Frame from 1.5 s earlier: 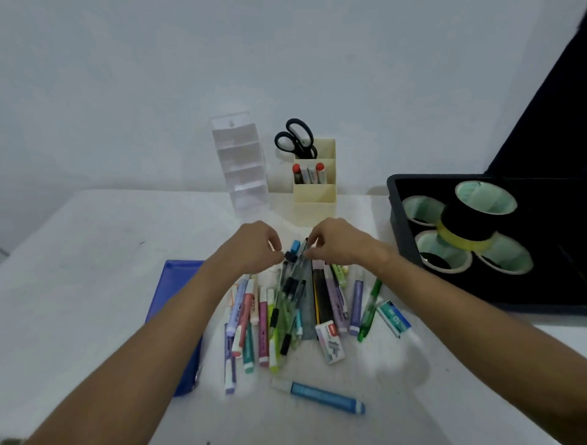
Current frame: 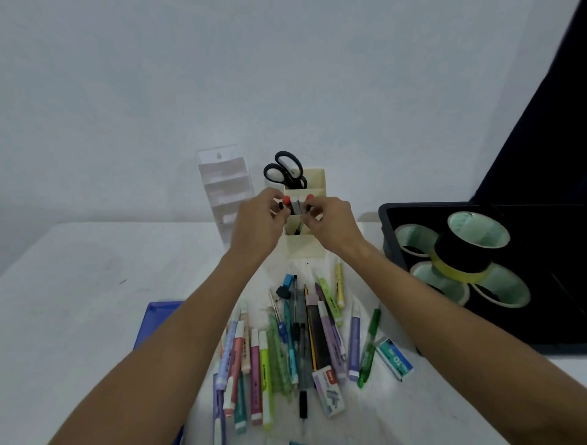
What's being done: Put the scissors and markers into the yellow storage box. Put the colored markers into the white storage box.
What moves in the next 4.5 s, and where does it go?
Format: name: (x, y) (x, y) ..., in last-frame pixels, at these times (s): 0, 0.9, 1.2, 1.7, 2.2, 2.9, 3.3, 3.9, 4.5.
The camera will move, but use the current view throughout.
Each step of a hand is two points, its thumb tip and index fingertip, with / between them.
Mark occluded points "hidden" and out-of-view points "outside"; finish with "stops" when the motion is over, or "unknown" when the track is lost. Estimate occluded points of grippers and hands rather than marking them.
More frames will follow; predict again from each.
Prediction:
clear pen with black cap: (283, 207) (286, 230) stops
clear pen with black cap: (304, 219) (294, 229) stops
dark pen with black grip: (295, 312) (295, 312) (295, 311) (290, 301) (288, 206) (299, 215) (299, 223) (300, 231) (300, 231)
clear pen with black grip: (303, 376) (303, 376) (304, 386) (317, 389) (328, 236) (321, 218) (313, 222) (308, 230) (308, 230)
left hand: (288, 206)/(284, 197) (293, 291)/(288, 288) (305, 294)/(287, 301) (300, 290)/(283, 297) (292, 202)/(279, 175) (305, 220)/(303, 210) (308, 228)/(300, 223) (275, 254)/(273, 225) (309, 325)/(321, 306)
right hand: (304, 211)/(301, 205) (301, 324)/(310, 327) (291, 340)/(302, 319) (300, 343)/(320, 338) (322, 213)/(326, 213) (322, 218)/(320, 210) (311, 227)/(311, 220) (295, 258)/(294, 251) (353, 325)/(345, 317)

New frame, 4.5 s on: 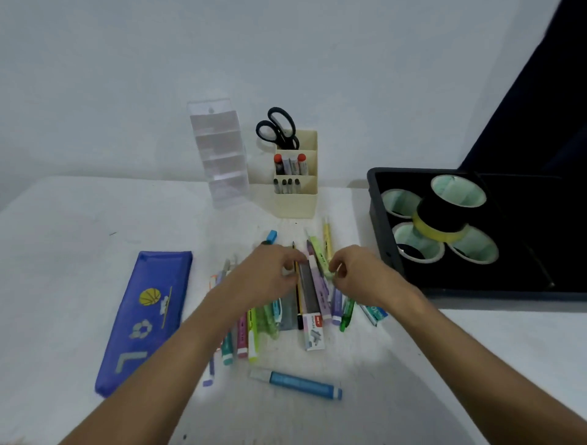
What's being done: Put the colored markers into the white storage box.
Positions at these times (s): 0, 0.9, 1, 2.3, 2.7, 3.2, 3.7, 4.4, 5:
pale periwinkle highlighter: (224, 273) (224, 273) (224, 273) (224, 265) (238, 267) (222, 263) (213, 273) (217, 246) (178, 132)
pale peach highlighter: (237, 276) (237, 276) (237, 276) (237, 276) (237, 276) (237, 276) (240, 252) (259, 243) (241, 138)
coral pink highlighter: (224, 312) (224, 312) (224, 312) (236, 289) (248, 285) (227, 290) stops
purple highlighter: (209, 370) (209, 370) (209, 370) (224, 318) (238, 316) (238, 307) stops
neon yellow highlighter: (253, 335) (253, 335) (253, 335) (253, 335) (253, 335) (269, 316) (264, 295) stops
left hand: (295, 273)/(308, 258) (229, 267)/(241, 255) (236, 275)/(234, 257) (241, 274)/(230, 263) (253, 273)/(238, 261) (228, 270)/(215, 255) (223, 285)/(216, 280) (222, 263)/(217, 268) (192, 150)/(196, 152)
right hand: (337, 274)/(329, 268) (292, 286)/(299, 273) (280, 292)/(286, 268) (289, 278)/(291, 268) (287, 281)/(292, 293) (268, 278)/(270, 268) (242, 281)/(246, 263) (271, 248)/(269, 250) (265, 162)/(261, 153)

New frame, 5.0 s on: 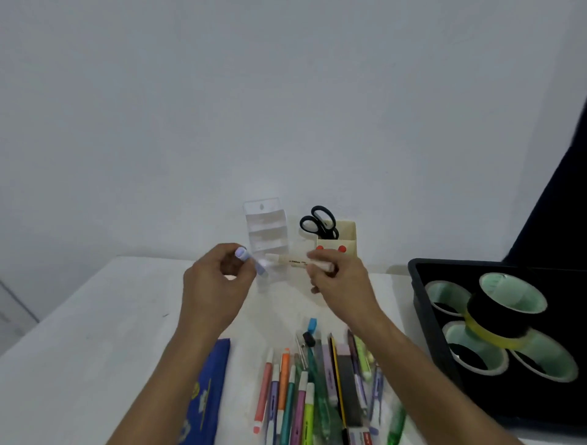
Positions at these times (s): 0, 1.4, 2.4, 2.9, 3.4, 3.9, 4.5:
pale periwinkle highlighter: (250, 261) (249, 227) stops
pale peach highlighter: (300, 263) (264, 221) (258, 227) stops
coral pink highlighter: (263, 393) (263, 393) (263, 393) (263, 393) (263, 393) (261, 389) (248, 360)
purple highlighter: (273, 404) (273, 404) (273, 404) (273, 404) (273, 404) (274, 408) (271, 367)
left hand: (249, 255)/(254, 259) (259, 227)/(245, 235) (254, 224)/(253, 227) (251, 226)/(249, 227) (251, 314)/(249, 300) (267, 402)/(257, 396) (245, 366)/(242, 364)
right hand: (311, 262)/(307, 253) (266, 224)/(261, 222) (260, 226)/(260, 229) (261, 227)/(262, 229) (271, 303)/(267, 296) (262, 437)/(272, 412) (294, 397)/(287, 366)

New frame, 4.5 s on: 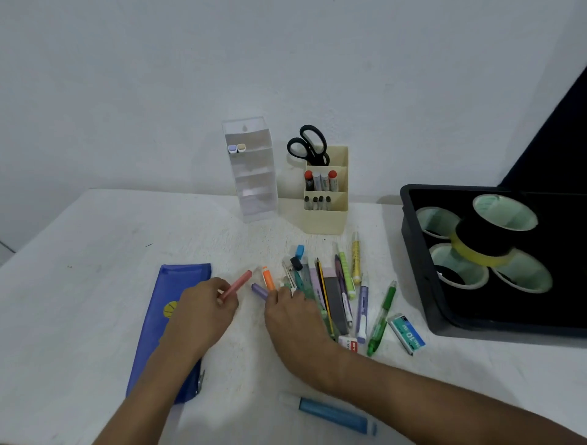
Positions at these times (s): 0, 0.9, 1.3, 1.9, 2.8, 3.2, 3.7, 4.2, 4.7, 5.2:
coral pink highlighter: (237, 284) (234, 128) (241, 117) (248, 140) (251, 148) stops
purple highlighter: (260, 292) (294, 144) (275, 119) (266, 146) (260, 147) stops
orange highlighter: (268, 279) (268, 279) (268, 279) (268, 279) (268, 279) (268, 279) (275, 298) (246, 296) (230, 242) (237, 209)
teal highlighter: (282, 309) (282, 309) (282, 309) (282, 309) (282, 309) (282, 309) (282, 309) (291, 331) (268, 244) (261, 212)
left hand: (233, 288)/(231, 287) (226, 121)/(243, 136) (238, 113)/(243, 119) (248, 138)/(246, 153) (254, 143)/(252, 139) (252, 187)/(244, 163) (277, 277)/(256, 267) (248, 269)/(236, 259) (233, 230)/(223, 231) (231, 190)/(248, 208)
right hand: (282, 314)/(275, 288) (297, 125)/(298, 144) (282, 100)/(284, 120) (267, 148)/(270, 154) (255, 147)/(249, 135) (267, 185)/(263, 167) (280, 300)/(293, 292) (273, 291)/(279, 284) (282, 225)/(279, 223) (288, 194)/(284, 190)

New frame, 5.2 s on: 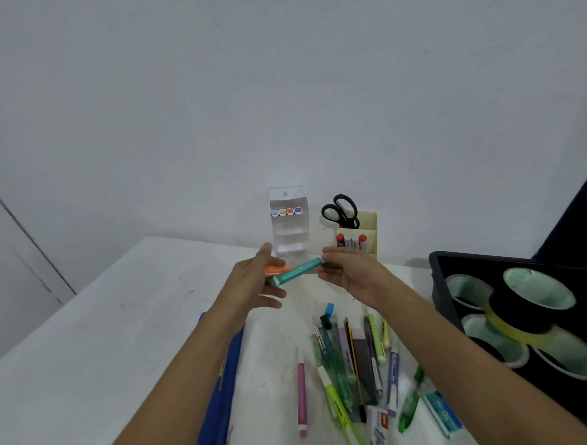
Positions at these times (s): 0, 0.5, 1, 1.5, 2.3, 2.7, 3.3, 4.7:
orange highlighter: (280, 270) (289, 260) (261, 243) (275, 226) (276, 233) stops
teal highlighter: (298, 272) (305, 249) (318, 250) (298, 229) (285, 235) stops
magenta highlighter: (302, 393) (302, 393) (302, 393) (302, 393) (302, 393) (302, 393) (302, 393) (276, 234)
neon yellow highlighter: (337, 405) (337, 405) (337, 405) (337, 405) (337, 405) (337, 405) (337, 405) (312, 235)
left hand: (273, 251)/(285, 266) (290, 257)/(288, 247) (273, 229)/(276, 238) (274, 228)/(270, 225) (274, 230)/(276, 230) (276, 230)/(276, 230) (296, 314)/(290, 301) (280, 234)/(279, 234)
right hand: (322, 256)/(318, 252) (292, 264)/(284, 268) (315, 236)/(310, 241) (298, 231)/(295, 217) (283, 235)/(281, 231) (286, 236)/(283, 229) (301, 303)/(306, 299) (322, 232)/(319, 226)

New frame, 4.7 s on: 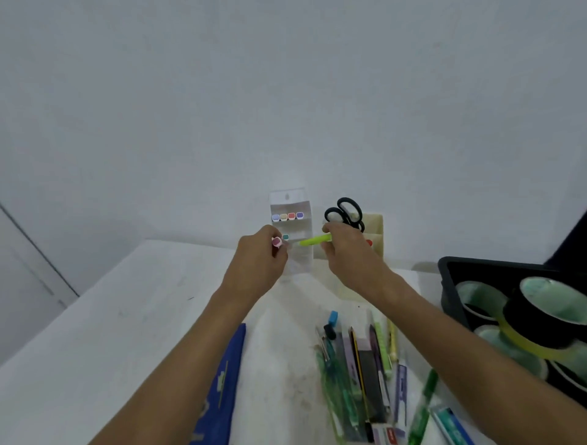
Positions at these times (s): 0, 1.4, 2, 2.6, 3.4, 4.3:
magenta highlighter: (277, 242) hidden (293, 236) stops
neon yellow highlighter: (315, 240) hidden (300, 235) stops
pale lilac highlighter: (351, 362) (351, 362) (351, 362) (351, 362) (356, 351) (277, 256)
blue highlighter: outside outside outside outside outside (314, 251)
left hand: (282, 241)/(280, 241) (285, 234)/(288, 238) (309, 315)/(309, 302) (362, 393)/(358, 384) (357, 341)/(348, 360) (271, 254)/(268, 258)
right hand: (326, 239)/(323, 232) (303, 239)/(297, 237) (332, 295)/(327, 289) (392, 441)/(396, 434) outside (321, 247)/(322, 246)

